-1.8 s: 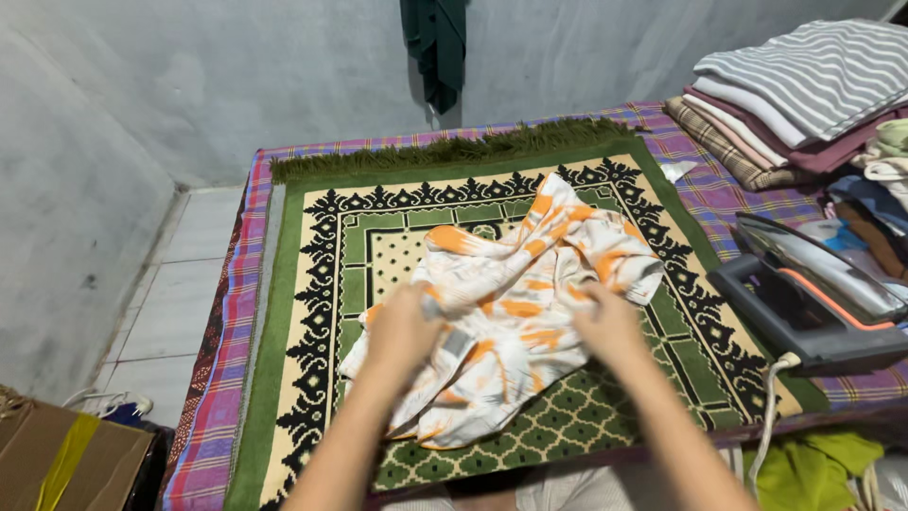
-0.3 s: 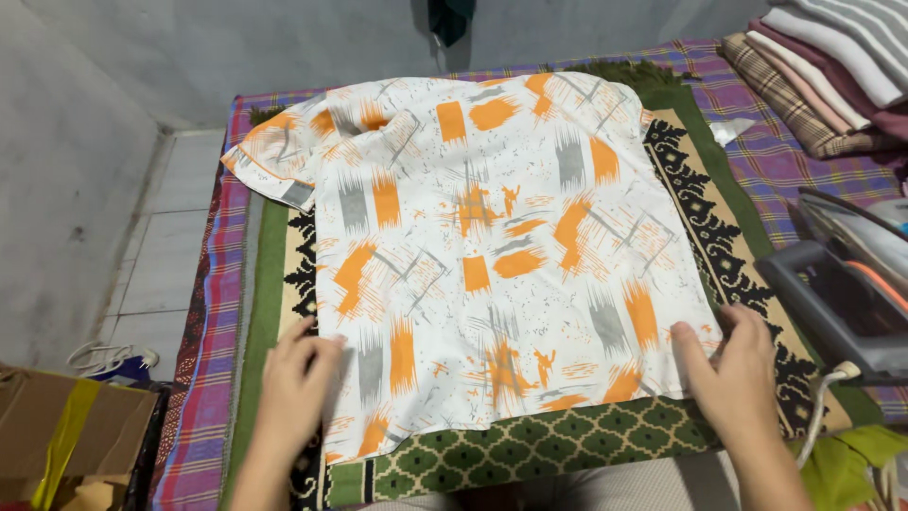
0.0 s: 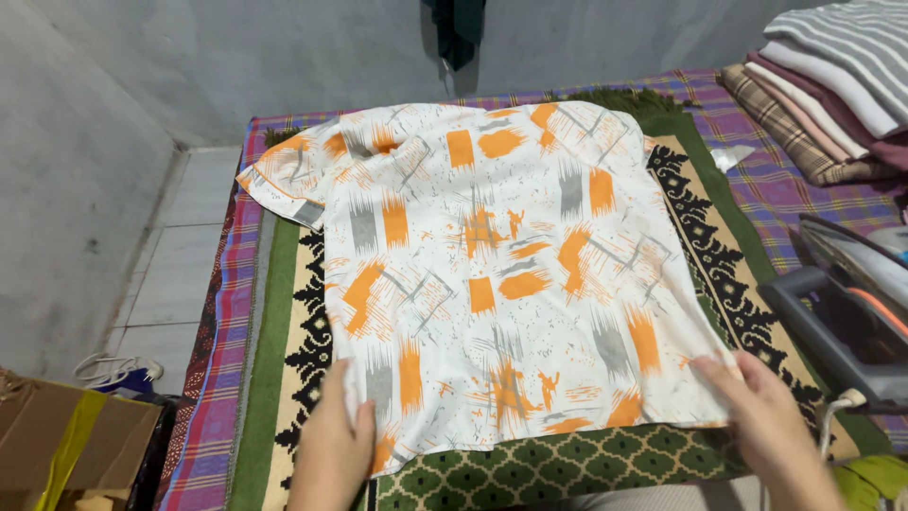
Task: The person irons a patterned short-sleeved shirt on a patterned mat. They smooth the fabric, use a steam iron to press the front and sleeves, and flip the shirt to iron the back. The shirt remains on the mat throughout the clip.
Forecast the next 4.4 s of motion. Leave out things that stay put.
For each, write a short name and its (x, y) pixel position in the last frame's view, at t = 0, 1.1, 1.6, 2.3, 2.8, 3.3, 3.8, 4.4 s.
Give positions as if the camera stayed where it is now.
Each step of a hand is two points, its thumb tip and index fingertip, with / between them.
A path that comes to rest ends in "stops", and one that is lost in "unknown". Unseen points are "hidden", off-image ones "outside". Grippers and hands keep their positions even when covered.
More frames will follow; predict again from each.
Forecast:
white shirt with orange and gray pattern: (490, 270) (479, 232) (478, 246) (491, 229) (482, 245) (485, 253) (483, 250) (483, 242)
left hand: (373, 401)/(342, 355) (317, 333)/(304, 304) (505, 370)/(505, 343) (494, 353)/(495, 346) (522, 359)/(512, 351) (530, 394)/(543, 377) (347, 409)/(354, 382) (330, 405)/(333, 382)
right hand: (695, 360)/(696, 350) (722, 295)/(738, 270) (560, 348)/(554, 334) (567, 365)/(560, 336) (544, 380)/(548, 367) (580, 377)/(580, 341) (721, 351)/(711, 338) (708, 315)/(733, 298)

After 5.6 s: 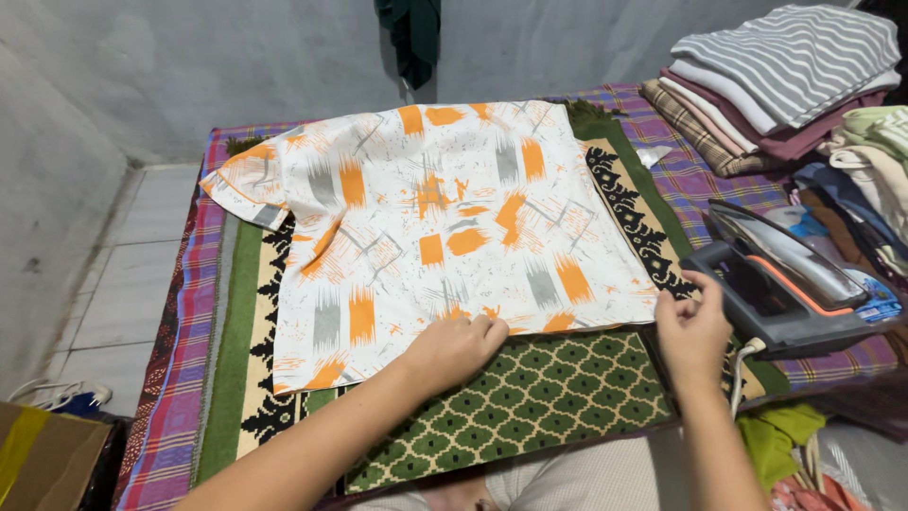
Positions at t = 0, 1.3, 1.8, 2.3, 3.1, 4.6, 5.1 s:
white shirt with orange and gray pattern: (443, 238) (456, 261) (450, 255) stops
gray clothes iron: (777, 284) (777, 284) (777, 284) (795, 261) (637, 254) (632, 262) (612, 241)
left hand: (484, 342)/(489, 329) (347, 322)/(343, 323) (335, 268)/(306, 243) (332, 262)/(308, 237) stops
right hand: (663, 294)/(686, 276) (541, 283)/(563, 246) (649, 303)/(661, 274) (705, 273)/(729, 247) (612, 224)/(654, 227) (621, 264)/(672, 277) (594, 218)/(642, 231)

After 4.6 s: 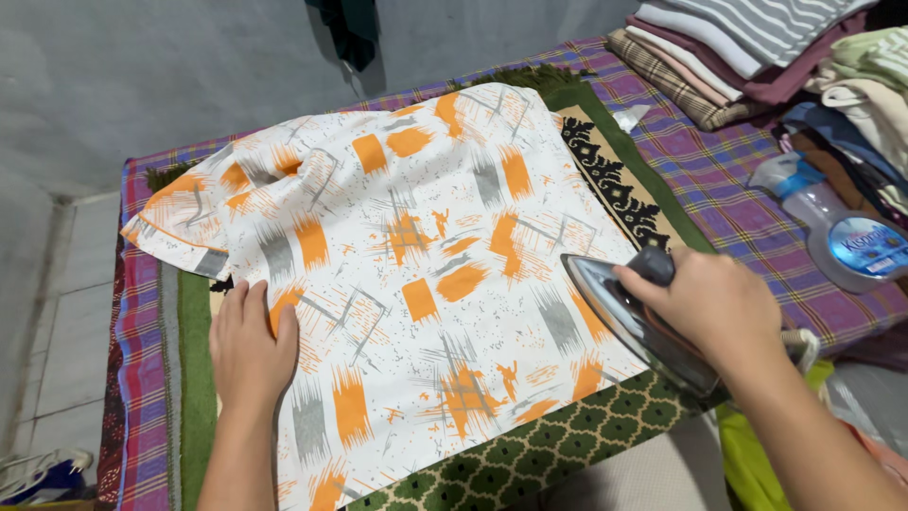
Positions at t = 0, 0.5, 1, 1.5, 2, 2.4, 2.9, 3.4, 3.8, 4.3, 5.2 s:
gray clothes iron: (645, 315) (614, 283) (606, 315) (604, 341) (573, 312) (562, 390) (546, 354) (574, 313) (564, 290) (579, 295) (579, 306)
left hand: (288, 310)/(260, 285) (286, 312)/(258, 287) (288, 308)/(260, 282) (285, 313)/(257, 288) (286, 313)/(261, 289) (285, 314)/(259, 290) (288, 315)/(263, 290) (293, 319)/(269, 293) (291, 308)/(271, 287) (294, 323)/(271, 304) (297, 311)/(271, 289)
right hand: (616, 277)/(673, 280) (578, 224)/(632, 229) (567, 272)/(618, 267) (570, 300)/(619, 289) (544, 249)/(593, 242) (559, 355)/(602, 330) (517, 288)/(571, 282) (539, 253)/(594, 251) (520, 222)/(572, 226) (524, 232)/(579, 232) (540, 295)/(588, 288)

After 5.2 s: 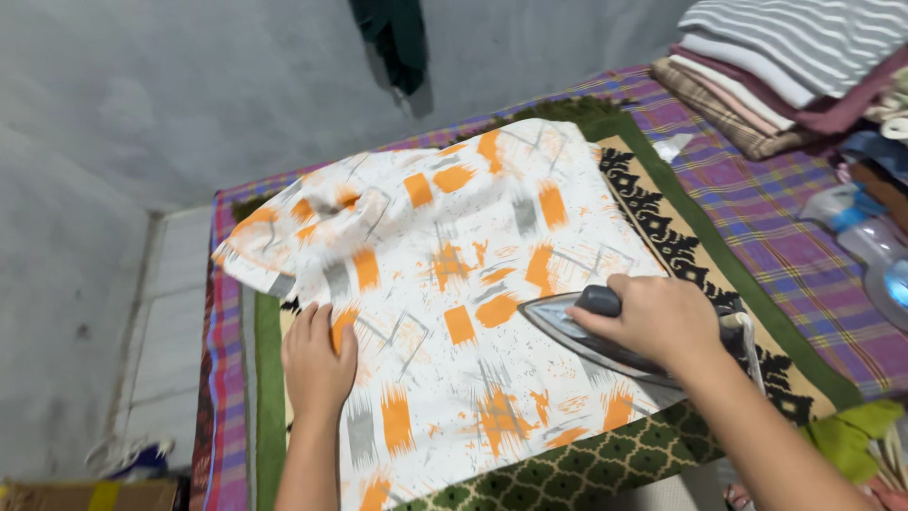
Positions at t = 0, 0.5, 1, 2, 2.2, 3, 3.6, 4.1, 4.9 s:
gray clothes iron: (603, 329) (590, 263) (628, 271) (617, 311) (605, 308) (522, 331) (530, 379) (536, 421) (504, 442)
left hand: (349, 328)/(327, 308) (348, 338)/(328, 315) (347, 340)/(328, 317) (346, 339)/(328, 316) (343, 342)/(316, 319) (317, 344)/(310, 328) (325, 343)/(315, 324) stops
right hand: (573, 313)/(621, 306) (553, 225)/(607, 226) (600, 230)/(655, 230) (586, 269)/(639, 273) (573, 269)/(628, 272) (481, 296)/(537, 294) (490, 352)/(543, 340) (508, 437)/(550, 404) (475, 467)/(515, 423)

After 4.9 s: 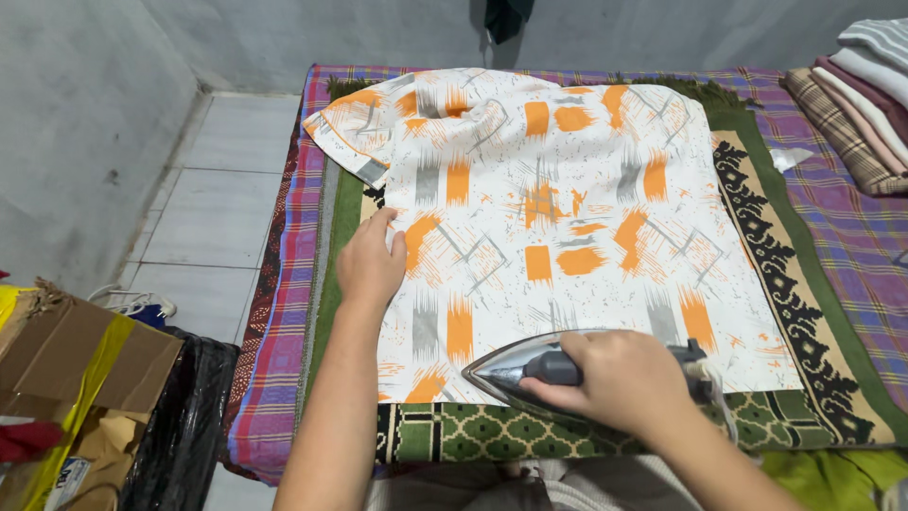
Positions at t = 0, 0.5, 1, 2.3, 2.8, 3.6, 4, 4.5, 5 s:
gray clothes iron: (560, 373) (518, 325) (475, 316) (456, 265) (478, 364) (475, 272) (459, 266) (497, 291) (541, 246)
left hand: (399, 235)/(392, 212) (403, 272)/(374, 241) (384, 325)/(371, 296) (387, 331)/(373, 308) (372, 329)/(361, 309) (475, 351)/(439, 307) (472, 351)/(446, 309) stops
right hand: (528, 386)/(574, 361) (477, 298)/(532, 299) (432, 294)/(484, 288) (408, 236)/(455, 229) (444, 384)/(490, 347) (432, 248)/(475, 234) (418, 249)/(462, 232) (459, 278)/(504, 264) (507, 208)/(558, 206)

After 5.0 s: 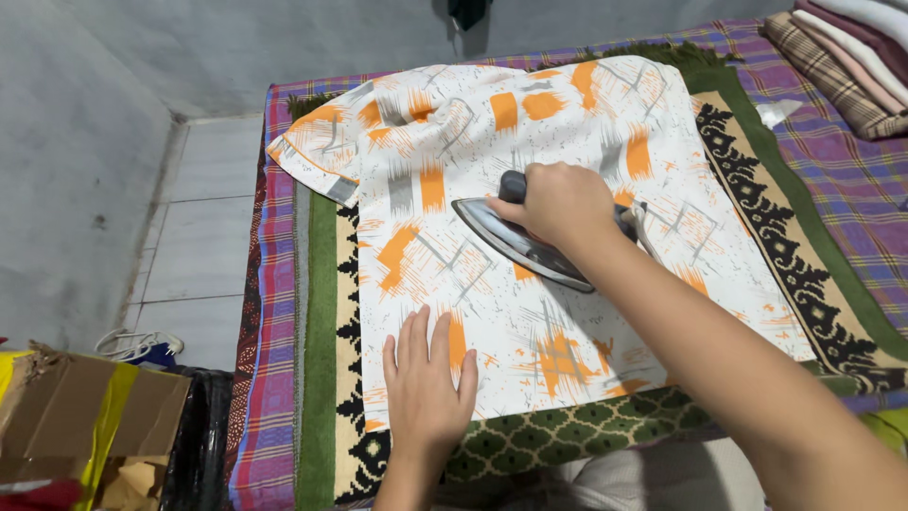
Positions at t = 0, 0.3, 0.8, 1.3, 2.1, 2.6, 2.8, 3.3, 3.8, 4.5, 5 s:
gray clothes iron: (528, 238) (570, 282) (570, 359) (648, 336) (664, 299) (601, 247) (623, 263) (629, 226) (704, 226) (731, 220) (739, 267)
left hand: (469, 354)/(441, 318) (468, 352)/(441, 314) (456, 346)/(432, 311) (462, 347)/(435, 313) (463, 348)/(436, 312) (541, 298)/(497, 246) (546, 278)/(509, 231) (548, 279)/(521, 233) (547, 279)/(525, 234) unknown
right hand: (487, 205)/(539, 195) (528, 274)/(573, 252) (537, 399)/(586, 356) (623, 353)/(661, 317) (627, 294)/(686, 276) (559, 208)/(615, 204) (586, 232)/(643, 227) (597, 182)/(654, 185) (673, 179)/(741, 184) (709, 169)/(778, 178) (717, 220)/(778, 230)

